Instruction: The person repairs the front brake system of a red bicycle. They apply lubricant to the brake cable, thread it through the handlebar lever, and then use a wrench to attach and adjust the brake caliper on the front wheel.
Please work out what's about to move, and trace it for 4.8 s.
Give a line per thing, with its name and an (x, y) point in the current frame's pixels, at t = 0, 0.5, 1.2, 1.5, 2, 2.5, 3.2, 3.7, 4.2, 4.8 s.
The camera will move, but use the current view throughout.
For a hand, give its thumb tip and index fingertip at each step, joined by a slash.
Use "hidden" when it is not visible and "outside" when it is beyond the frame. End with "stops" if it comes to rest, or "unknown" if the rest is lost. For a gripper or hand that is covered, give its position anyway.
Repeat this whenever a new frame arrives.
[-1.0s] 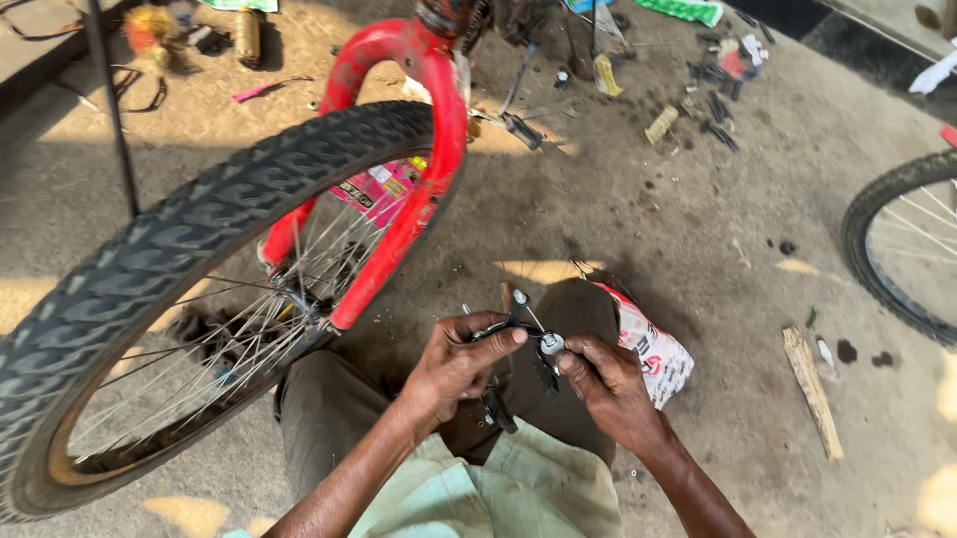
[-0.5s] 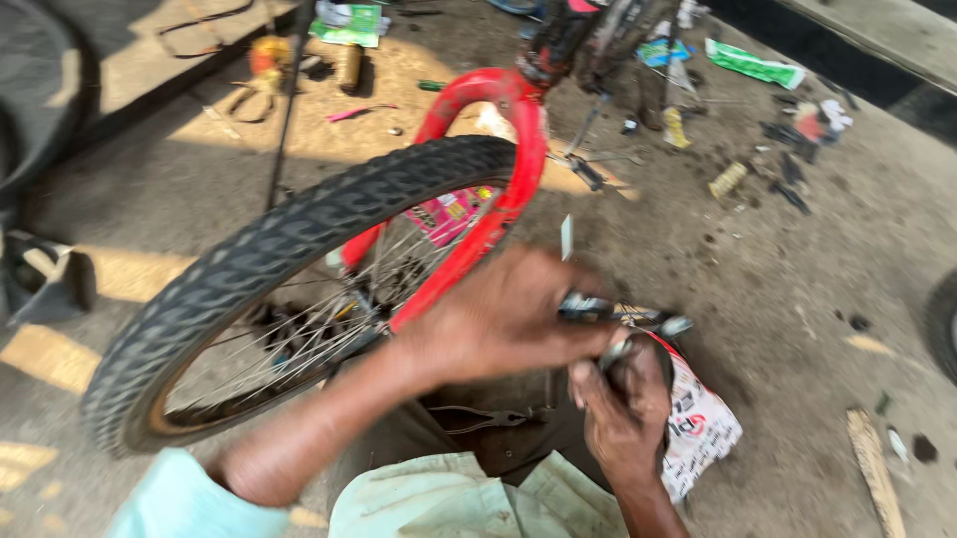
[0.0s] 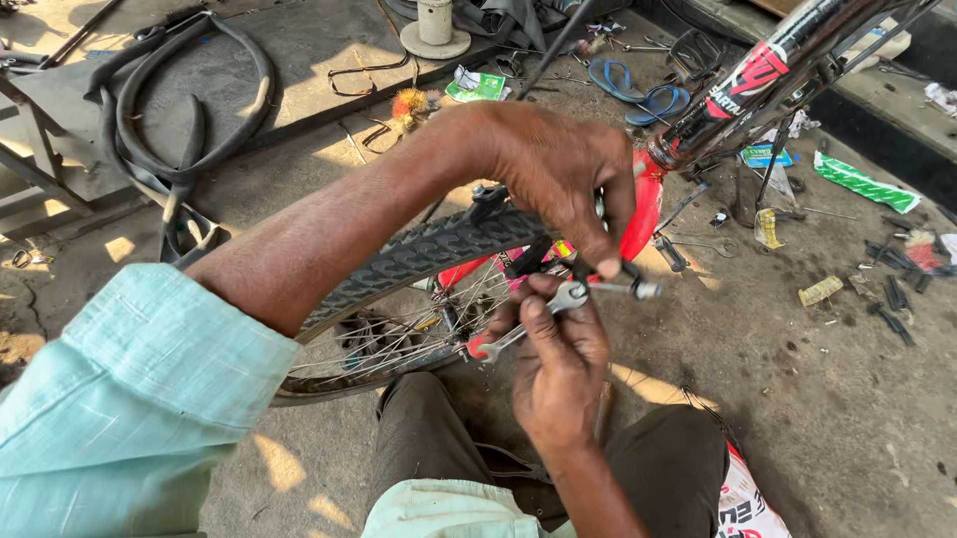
black brake caliper: (586, 269) (579, 286) (546, 252) (576, 241) (584, 235) (579, 236) (582, 233) (591, 228) (591, 221) (586, 228)
small silver wrench: (531, 321) (530, 375) (571, 286) (602, 283) (614, 277) (605, 289) (610, 283) (608, 280) (615, 270) hidden
left hand: (604, 275)/(597, 262) (592, 297)/(575, 275) (570, 221)/(573, 217) (591, 211)/(580, 205) (581, 217)/(611, 180) (579, 229)/(620, 166) (581, 222)/(621, 144) (591, 219)/(626, 150) (581, 216)/(617, 166) (578, 217)/(591, 166)
right hand: (534, 304)/(535, 282) (530, 331)/(530, 317) (539, 271)/(560, 244) (573, 258)/(586, 253) (585, 253)/(596, 247) (577, 264)/(589, 258) (579, 261)/(586, 253) (587, 241)/(597, 235) stops

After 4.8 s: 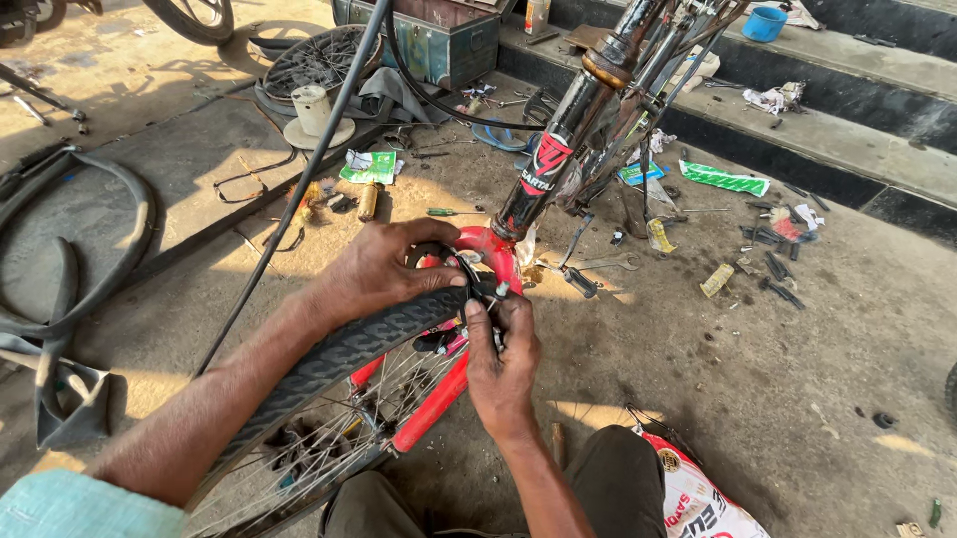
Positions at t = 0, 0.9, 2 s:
left hand: (460, 283)/(462, 234) (449, 284)/(473, 238) (457, 292)/(474, 250)

